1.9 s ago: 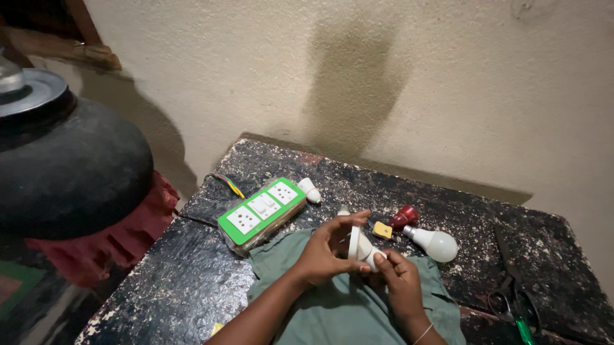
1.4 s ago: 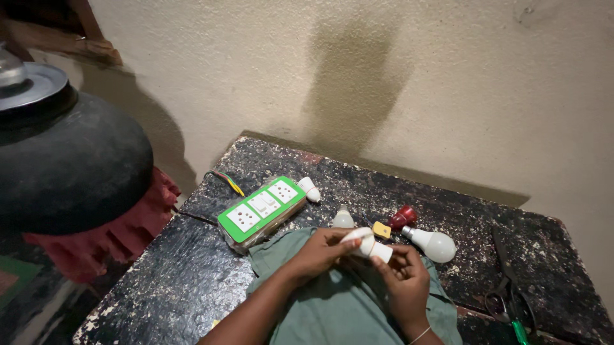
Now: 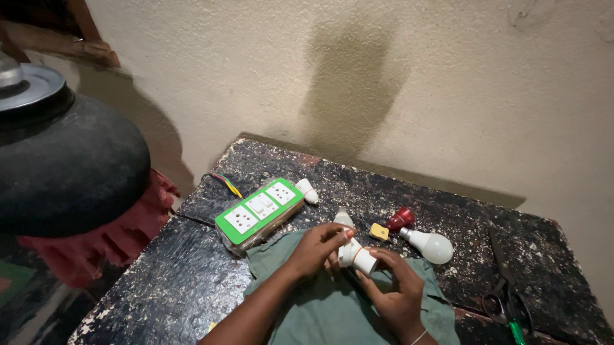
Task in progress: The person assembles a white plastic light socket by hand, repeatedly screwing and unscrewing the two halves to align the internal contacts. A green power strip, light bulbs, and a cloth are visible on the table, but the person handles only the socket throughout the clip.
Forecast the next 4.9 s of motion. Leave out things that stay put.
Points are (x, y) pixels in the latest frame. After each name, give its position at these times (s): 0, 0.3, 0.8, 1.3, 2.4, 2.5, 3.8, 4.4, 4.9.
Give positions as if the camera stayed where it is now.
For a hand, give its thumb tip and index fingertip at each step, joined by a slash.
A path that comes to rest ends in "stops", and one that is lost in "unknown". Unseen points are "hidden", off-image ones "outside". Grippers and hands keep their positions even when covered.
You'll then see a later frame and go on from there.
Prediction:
white plastic light socket with orange insert: (357, 256) (360, 250) (354, 251) (354, 256) (360, 249) (360, 246) (364, 253) (357, 255) (356, 271)
left hand: (346, 237)/(352, 233) (352, 263)/(361, 217) (338, 225)/(354, 244) (343, 243)/(366, 232) (343, 230)/(349, 231) (350, 241)/(353, 231) (348, 274)/(365, 230) (360, 276)/(365, 219) (359, 298)/(382, 227)
right hand: (361, 274)/(371, 252) (363, 270)/(371, 252) (359, 271)/(372, 247) (360, 273)/(366, 255) (363, 269)/(375, 245) (364, 269)/(375, 246) (374, 268)/(376, 248) (369, 276)/(372, 250) (362, 288)/(357, 273)

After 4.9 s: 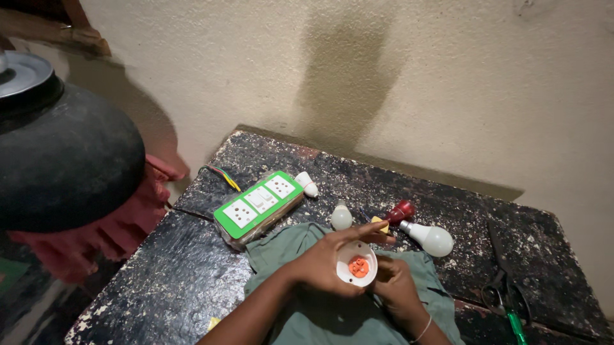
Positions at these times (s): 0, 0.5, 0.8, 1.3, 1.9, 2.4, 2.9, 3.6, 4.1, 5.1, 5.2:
white plastic light socket with orange insert: (357, 265) (355, 250) (350, 250) (353, 244) (356, 249) (352, 244) (350, 246) (347, 248) (345, 245) (350, 247) (350, 247)
left hand: (361, 293)/(384, 222) (355, 239)/(356, 205) (346, 228)/(348, 225) (343, 224)/(344, 221) (346, 229)/(348, 227) (339, 223)/(342, 222) (338, 225)/(341, 225) (334, 224)/(338, 226) (335, 221)/(337, 226) (345, 223)/(340, 227) (346, 223)/(340, 226)
right hand: (361, 282)/(357, 266) (363, 269)/(368, 244) (353, 270)/(365, 248) (361, 263)/(367, 238) (365, 256)/(365, 247) (362, 267)/(370, 238) (358, 264)/(372, 233) (354, 270)/(356, 242) (357, 266)/(358, 239) (363, 256)/(362, 238) (362, 259)/(362, 241)

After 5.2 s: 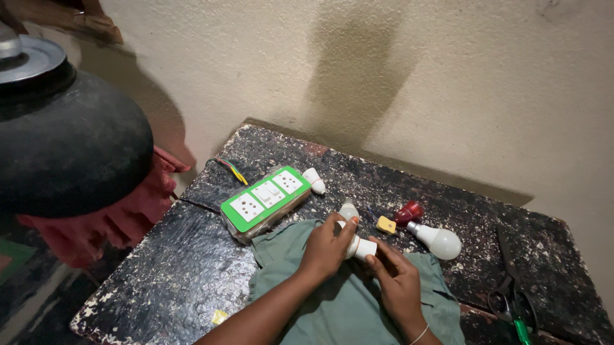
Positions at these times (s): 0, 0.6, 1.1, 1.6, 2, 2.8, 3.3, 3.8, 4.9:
white plastic light socket with orange insert: (357, 245) (353, 250) (358, 244) (360, 246) (359, 245) (361, 250) (371, 239) stops
left hand: (354, 221)/(348, 224) (347, 218)/(344, 228) (347, 220)/(351, 226) (352, 221)/(353, 227) (348, 220)/(354, 229) (345, 218)/(357, 229) (382, 258)/(371, 198) (385, 272)/(375, 206) (376, 259)/(377, 214)
right hand: (369, 258)/(369, 240) (366, 271)/(363, 248) (371, 257)/(383, 229) (365, 261)/(374, 239) (367, 263)/(375, 240) (366, 266)/(379, 242) (392, 248)/(383, 232) (393, 251)/(379, 235) (391, 252)/(388, 241)

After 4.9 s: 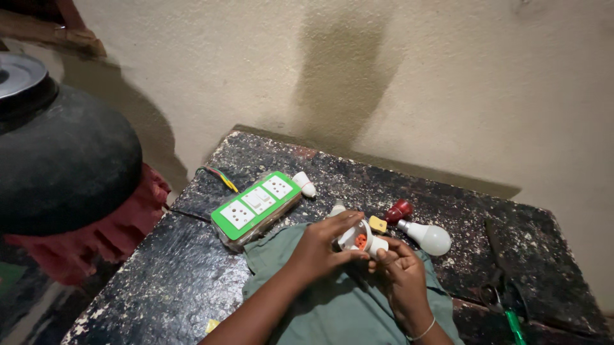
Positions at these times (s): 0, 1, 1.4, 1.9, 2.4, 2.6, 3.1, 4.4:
white plastic light socket with orange insert: (362, 241) (356, 238) (356, 239) (353, 242) (357, 237) (356, 241) (352, 229) (351, 245)
left hand: (364, 257)/(363, 212) (354, 235)/(346, 232) (354, 236)/(346, 230) (349, 237)/(348, 220) (356, 244)/(355, 215) (353, 241)/(353, 220) (349, 237)/(347, 208) (347, 236)/(345, 224)
right hand: (380, 249)/(377, 239) (369, 251)/(369, 229) (370, 254)/(371, 234) (367, 264)/(367, 232) (369, 256)/(374, 232) (376, 263)/(370, 235) (373, 249)/(382, 221) (360, 264)/(361, 238)

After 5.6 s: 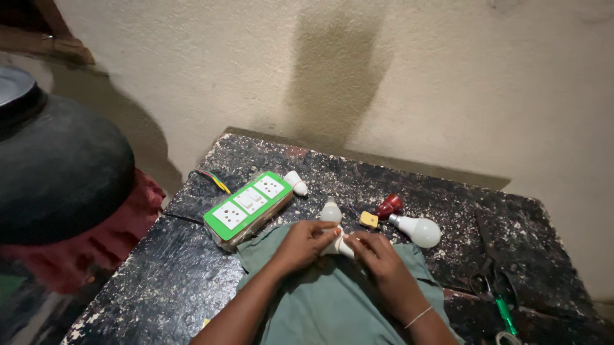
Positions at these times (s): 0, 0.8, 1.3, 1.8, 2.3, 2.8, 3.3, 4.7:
white plastic light socket with orange insert: (339, 244) (343, 240) (342, 238) (346, 235) (348, 240) (347, 231) (349, 237) (361, 257)
left hand: (337, 234)/(338, 228) (342, 241)/(341, 218) (346, 240)/(343, 217) (346, 242)/(344, 216) (347, 249)/(345, 220) (345, 241)/(338, 203) (351, 250)/(346, 212) (349, 226)/(366, 214)
right hand: (358, 264)/(346, 238) (363, 264)/(356, 240) (355, 258)/(357, 238) (360, 253)/(365, 230) (359, 251)/(359, 235) (361, 252)/(371, 226) (367, 257)/(368, 233) (388, 254)/(375, 255)

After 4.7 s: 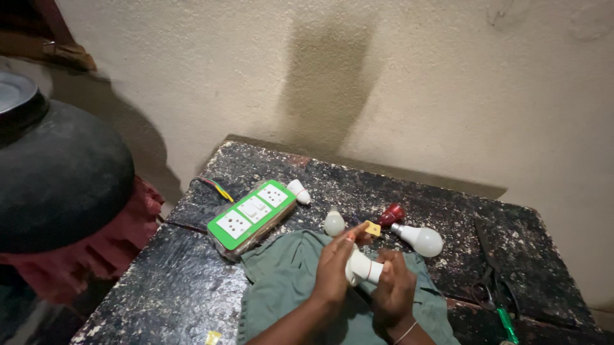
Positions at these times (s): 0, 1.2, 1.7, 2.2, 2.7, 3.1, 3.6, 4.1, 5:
white plastic light socket with orange insert: (362, 266) (370, 259) (375, 265) (367, 265) (365, 271) (368, 273) (374, 266) (371, 266) (365, 260)
left hand: (351, 236)/(367, 224) (356, 240)/(378, 246) (373, 249)/(363, 230) (362, 255)/(369, 224) (337, 260)/(369, 236) (344, 262)/(375, 237) (386, 295)/(391, 275) (431, 344)/(430, 326) (422, 311)/(419, 297)
right hand: (389, 263)/(376, 264) (389, 247)/(384, 251) (385, 249)/(381, 258) (378, 254)/(364, 266) (374, 261)/(358, 256) (377, 269)/(361, 263) (379, 267)/(366, 263) (379, 258)/(363, 265) (374, 252)/(360, 259)

